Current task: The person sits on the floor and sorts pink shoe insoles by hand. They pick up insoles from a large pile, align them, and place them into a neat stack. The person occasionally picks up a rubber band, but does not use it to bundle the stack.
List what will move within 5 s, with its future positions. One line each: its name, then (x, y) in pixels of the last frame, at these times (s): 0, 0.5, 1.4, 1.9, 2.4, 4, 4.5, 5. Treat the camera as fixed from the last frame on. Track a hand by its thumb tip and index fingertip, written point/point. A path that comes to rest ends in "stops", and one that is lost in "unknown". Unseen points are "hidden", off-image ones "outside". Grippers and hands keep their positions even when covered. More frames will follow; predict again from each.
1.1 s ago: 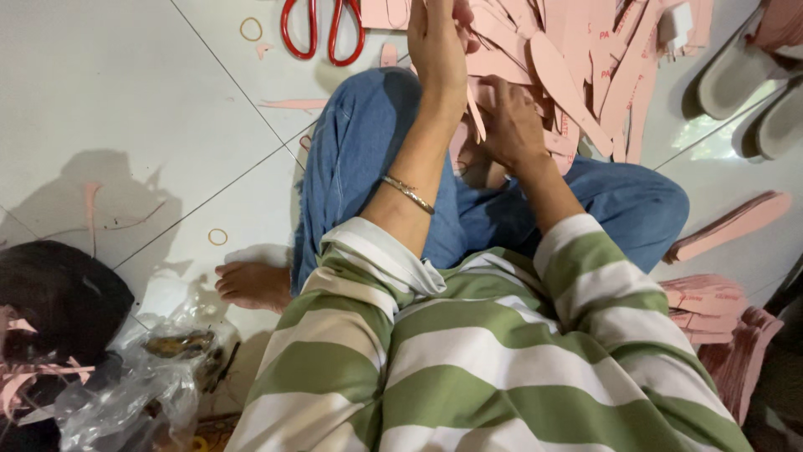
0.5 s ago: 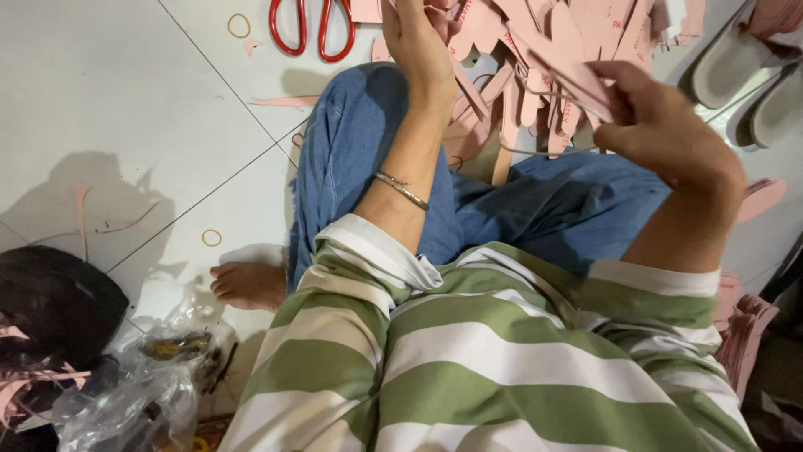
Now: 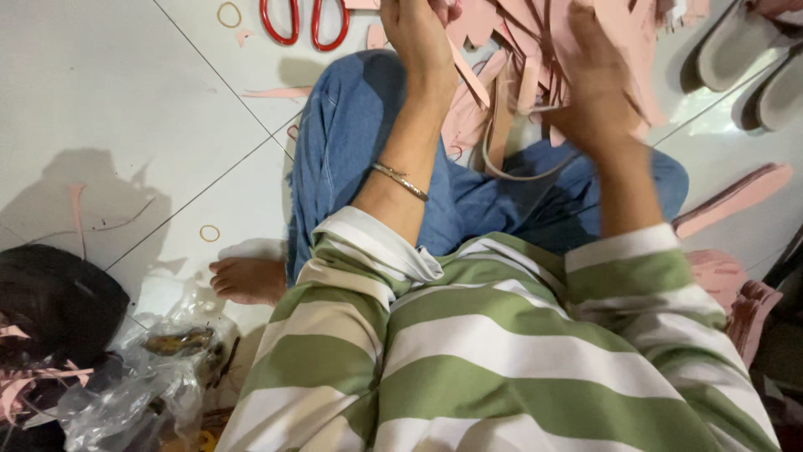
stack of pink insoles: (448, 44) (438, 37) (392, 17) (388, 27) outside (425, 30) (440, 33) (446, 48)
handful of pink insoles: (464, 119) (458, 139) (478, 169) (499, 113) (568, 90) hidden hidden hidden
white cord: (504, 157) (476, 176) (505, 178) (560, 146) (511, 30) hidden (495, 48) (517, 137)
pink insole: hidden hidden hidden hidden hidden hidden (597, 30) (576, 34)
left hand: outside outside outside outside/(374, 0) outside outside outside outside
right hand: (535, 111)/(561, 42) (466, 133)/(449, 98) (466, 174)/(482, 148) (539, 125)/(541, 110) (599, 49)/(651, 22) unknown

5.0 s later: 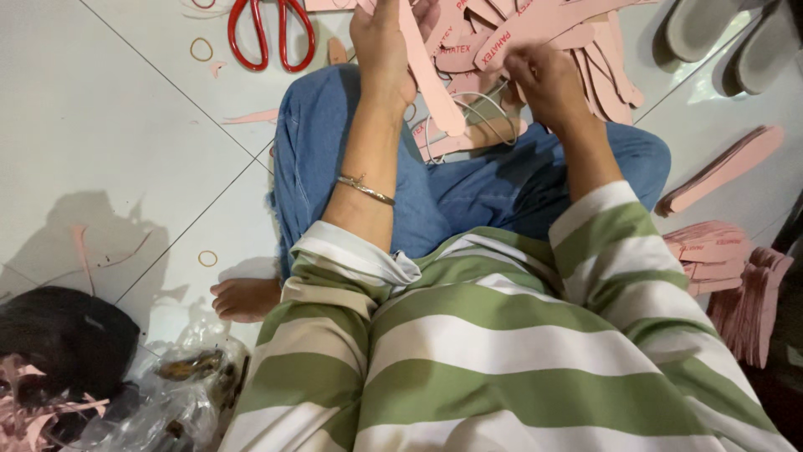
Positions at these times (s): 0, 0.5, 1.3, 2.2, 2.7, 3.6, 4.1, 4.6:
stack of pink insoles: (417, 53) (413, 57) (513, 87) (432, 52) (417, 57) (463, 55) (480, 72) (489, 69)
pink insole: (546, 23) (520, 61) (554, 107) hidden hidden hidden hidden hidden
few pink insoles: hidden (540, 88) hidden (516, 91) (565, 38) (533, 63) (554, 60) (530, 59)
left hand: outside outside (546, 117)/(547, 100) (422, 30)/outside (403, 24)/outside (493, 43)/(504, 33) (502, 53)/(519, 43) (506, 51)/(526, 55)
right hand: (505, 75)/(511, 60) (482, 102)/(482, 87) (590, 95)/(611, 66) (535, 89)/(545, 52) (567, 56)/(578, 54) (543, 108)/(542, 93) (558, 91)/(557, 72) (522, 99)/(524, 68)

